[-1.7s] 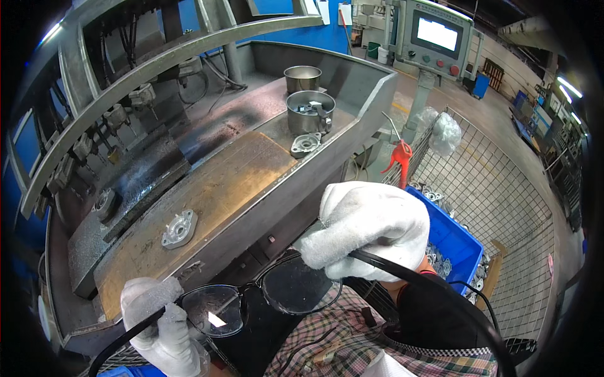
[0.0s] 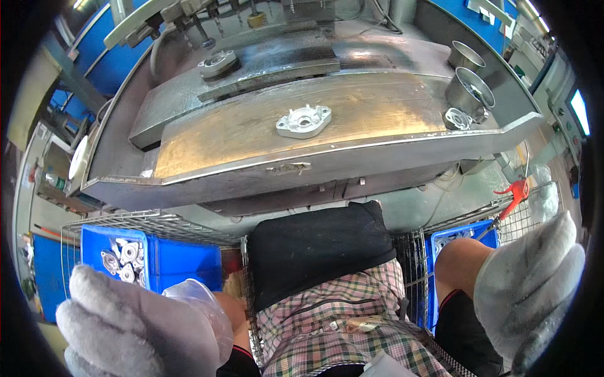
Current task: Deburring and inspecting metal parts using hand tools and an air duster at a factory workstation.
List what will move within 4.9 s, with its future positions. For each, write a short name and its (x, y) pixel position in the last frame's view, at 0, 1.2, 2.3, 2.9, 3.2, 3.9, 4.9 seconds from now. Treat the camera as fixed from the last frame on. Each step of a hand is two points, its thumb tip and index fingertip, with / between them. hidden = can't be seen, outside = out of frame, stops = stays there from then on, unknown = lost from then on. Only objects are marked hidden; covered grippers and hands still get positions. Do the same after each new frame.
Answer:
red air blow gun: (517, 191) (516, 190) (324, 222) (306, 224) (306, 225) (297, 228) (295, 222)
oval metal flange part: (303, 121) (317, 108) (265, 226) (267, 227) stops
right hand: (455, 330)/(457, 303) (514, 192)/(519, 191) (323, 231)/(333, 231) (308, 234)/(317, 229) (308, 234)/(317, 229) (300, 237)/(310, 229) (297, 232)/(306, 224)

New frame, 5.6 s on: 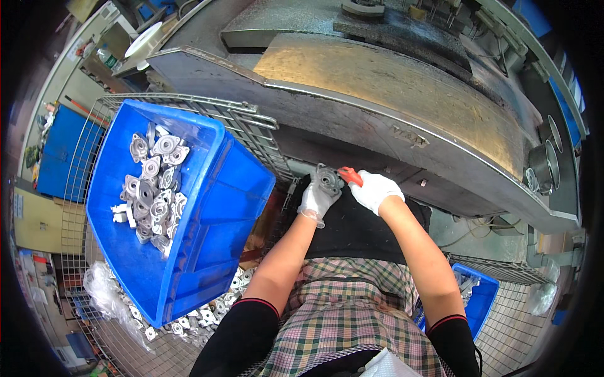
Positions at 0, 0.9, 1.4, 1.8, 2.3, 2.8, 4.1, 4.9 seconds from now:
red air blow gun: (349, 175) (354, 174) (346, 177) (360, 193) (368, 197) (434, 213) (534, 271) (534, 271)
oval metal flange part: (327, 179) (326, 179) (325, 180) (324, 179) (323, 178) (345, 183) (390, 81) (393, 81)
left hand: (310, 170)/(326, 168) (309, 171)/(324, 167) (309, 172)/(325, 168) (307, 171)/(324, 167) (314, 178)/(323, 168) (336, 169)/(348, 168) (394, 99)/(390, 66) (400, 99)/(393, 67)
right hand: (354, 185)/(362, 183) (357, 181)/(365, 181) (350, 187)/(358, 184) (363, 203)/(372, 200) (372, 205)/(380, 203) (428, 229)/(433, 208) (564, 186)/(564, 183) (569, 184)/(570, 182)

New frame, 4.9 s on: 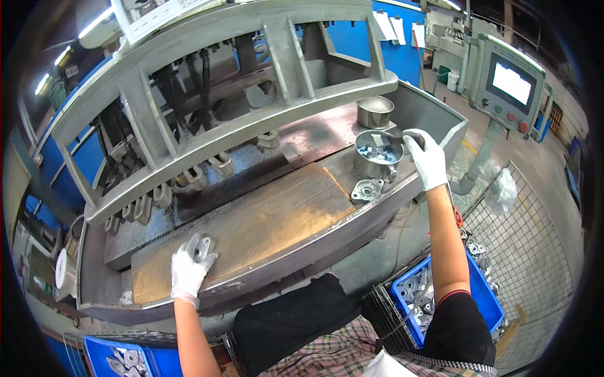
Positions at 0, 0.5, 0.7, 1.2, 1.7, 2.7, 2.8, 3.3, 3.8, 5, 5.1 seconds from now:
small dark-handled brush: (394, 140) (397, 152) (404, 149) (382, 139) (279, 126) (271, 119) (262, 123) (244, 145) hidden (244, 165) (272, 155)
left hand: (214, 258)/(196, 237) (217, 253)/(196, 236) (218, 250)/(198, 236) (219, 253)/(199, 234) (220, 254)/(201, 235) (221, 255)/(202, 237) (221, 255)/(203, 237) (222, 254)/(204, 236) (222, 252)/(206, 237) (223, 256)/(209, 236) (222, 256)/(204, 235)
right hand: (406, 139)/(407, 134) (413, 150)/(411, 145) (422, 151)/(419, 146) (406, 152)/(402, 136) (274, 117)/(271, 120) (249, 126)/(254, 121) (239, 126)/(246, 121) (227, 146)/(233, 150) (205, 168)/(211, 164) (236, 174)/(237, 169) (276, 169)/(277, 160)

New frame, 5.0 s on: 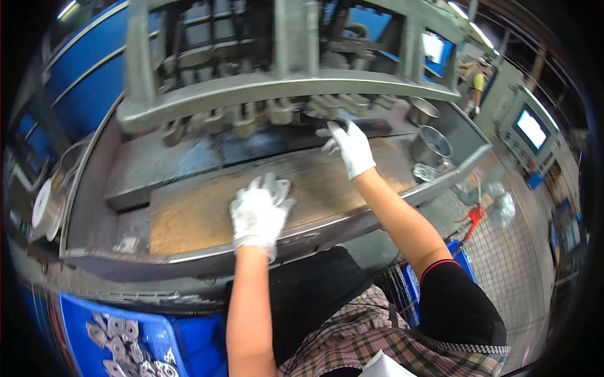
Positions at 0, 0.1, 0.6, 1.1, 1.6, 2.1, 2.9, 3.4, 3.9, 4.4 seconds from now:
red air blow gun: (476, 215) (476, 215) (476, 215) (476, 215) (467, 216) (464, 204) (324, 284) (317, 285) (322, 280) (322, 280)
oval metal flange part: (277, 191) (275, 191) (264, 172) (279, 177) (276, 187) (289, 287) (282, 280) stops
small dark-handled brush: (321, 119) (351, 118) (434, 151) (435, 153) (435, 153) hidden hidden hidden hidden hidden
left hand: (292, 204)/(275, 180) (289, 204)/(267, 178) (275, 185)/(255, 150) (285, 192)/(278, 159) (294, 194)/(275, 168) (271, 277)/(284, 275) (264, 277)/(276, 270) stops
right hand: (332, 122)/(326, 118) (373, 129)/(368, 122) (444, 162)/(447, 153) (483, 189)/(484, 184) (466, 222)/(468, 219) (464, 214)/(456, 213) (332, 292)/(337, 283) (327, 292)/(331, 282) (332, 288)/(335, 278) (331, 288)/(335, 277)

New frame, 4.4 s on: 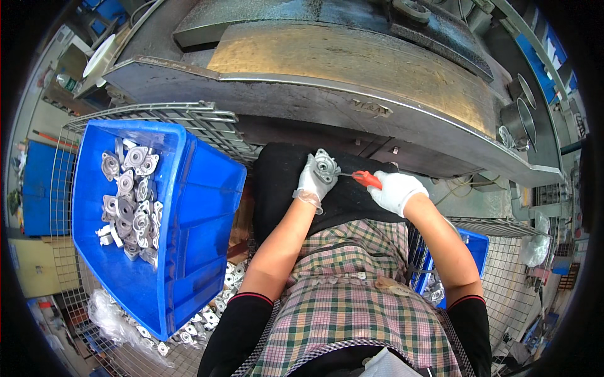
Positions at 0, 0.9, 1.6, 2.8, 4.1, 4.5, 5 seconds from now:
red air blow gun: (365, 179) (351, 159) (357, 158) (365, 180) (525, 223) (533, 219) (533, 219)
oval metal flange part: (324, 167) (326, 167) (324, 168) (323, 167) (381, 174) (404, 199) (466, 267)
left hand: (307, 155)/(322, 153) (313, 157)/(327, 152) (308, 155)/(324, 151) (306, 155)/(324, 153) (361, 147)/(394, 158) (397, 174)/(410, 187) (368, 151)/(357, 137)
right hand: (371, 190)/(379, 183) (356, 169)/(366, 166) (361, 169)/(369, 166) (369, 193)/(376, 188) (527, 228)/(534, 231) (416, 200)/(420, 180) (476, 258)/(475, 259)

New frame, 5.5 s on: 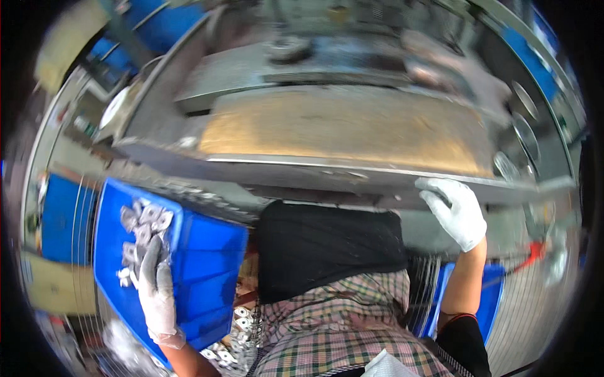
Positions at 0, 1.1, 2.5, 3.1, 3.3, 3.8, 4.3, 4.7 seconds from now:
red air blow gun: (536, 252) (536, 252) (536, 252) (530, 248) (535, 238) (348, 74) (403, 89) (468, 143)
oval metal flange part: (288, 46) (316, 66) (352, 139) stops
oval metal flange part: hidden hidden (279, 102) (292, 121) (289, 116) (280, 100) (293, 51) (294, 49)
left hand: (162, 265)/(154, 241) (166, 252)/(164, 249) (266, 103)/(271, 101) (295, 138)/(283, 127) (293, 134)/(287, 125) (282, 117)/(274, 107) (279, 56)/(279, 58) (273, 55)/(275, 54)
right hand: (425, 196)/(421, 185) (350, 67)/(345, 56) (399, 136)/(395, 125) (528, 253)/(530, 253) (530, 238)/(531, 237) (362, 93)/(365, 93) (403, 110)/(406, 105) (455, 154)/(451, 147)

